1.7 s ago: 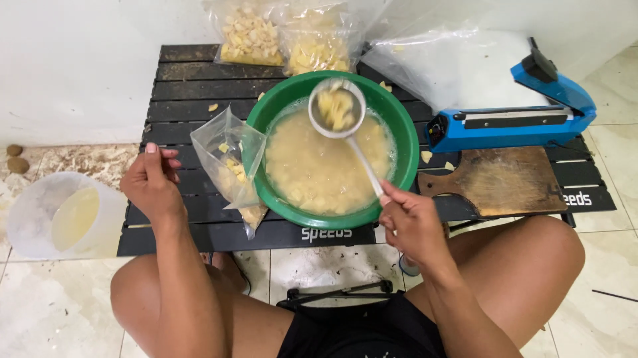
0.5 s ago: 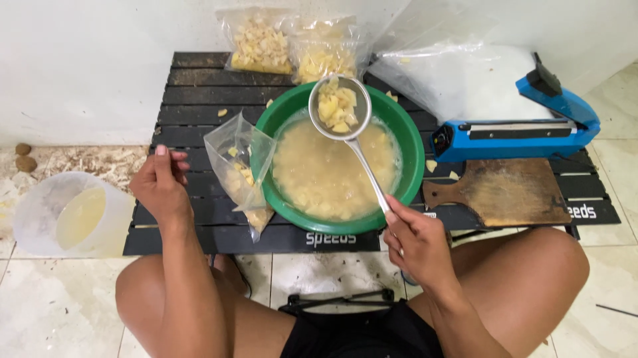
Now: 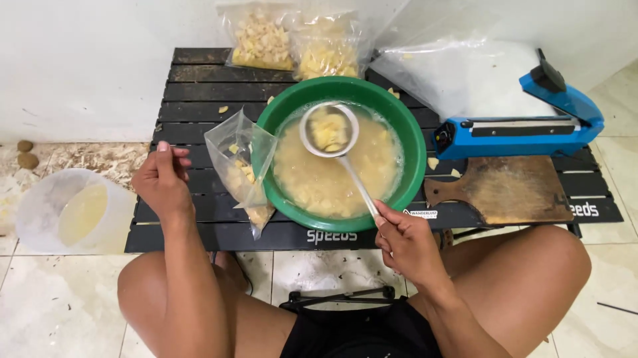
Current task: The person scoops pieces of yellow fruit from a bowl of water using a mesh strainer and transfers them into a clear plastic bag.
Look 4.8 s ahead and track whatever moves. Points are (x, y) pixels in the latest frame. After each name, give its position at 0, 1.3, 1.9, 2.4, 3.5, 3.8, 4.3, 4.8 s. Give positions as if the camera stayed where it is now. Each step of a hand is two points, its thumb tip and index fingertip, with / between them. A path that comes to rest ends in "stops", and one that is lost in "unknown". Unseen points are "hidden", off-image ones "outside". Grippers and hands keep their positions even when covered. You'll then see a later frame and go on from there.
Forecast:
metal mesh strainer with long handle: (341, 155) (349, 159) (351, 154) (354, 148) (347, 160) (354, 159) (353, 160) (362, 154)
right hand: (380, 220)/(371, 199) (396, 215)/(387, 195) (400, 209)/(392, 185) (394, 209)/(390, 180) (397, 215)/(396, 186) (399, 216)/(397, 189) (399, 218)/(396, 192) (404, 217)/(396, 190)

